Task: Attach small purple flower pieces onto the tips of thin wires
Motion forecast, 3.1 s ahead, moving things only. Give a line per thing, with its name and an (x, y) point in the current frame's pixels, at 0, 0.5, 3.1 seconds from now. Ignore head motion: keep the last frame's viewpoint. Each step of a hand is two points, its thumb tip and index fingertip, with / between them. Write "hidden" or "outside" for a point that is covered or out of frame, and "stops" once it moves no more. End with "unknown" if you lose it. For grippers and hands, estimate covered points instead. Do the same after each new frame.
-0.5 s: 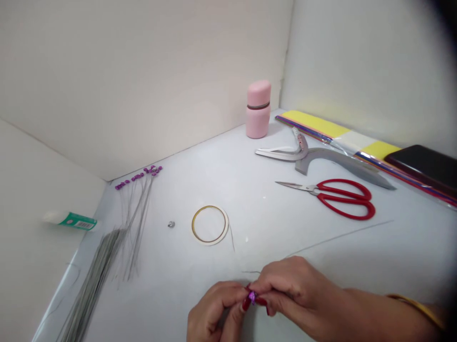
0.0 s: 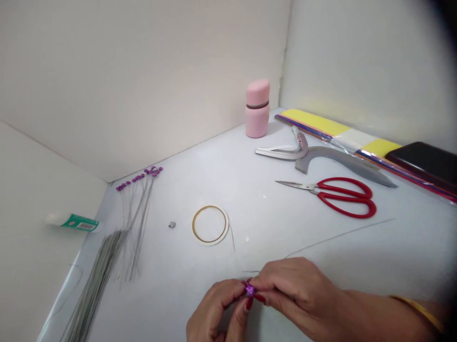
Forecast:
small purple flower piece: (250, 290) (255, 301) (254, 288)
right hand: (261, 293)/(251, 298) (265, 294)/(257, 313) (255, 285)/(261, 291)

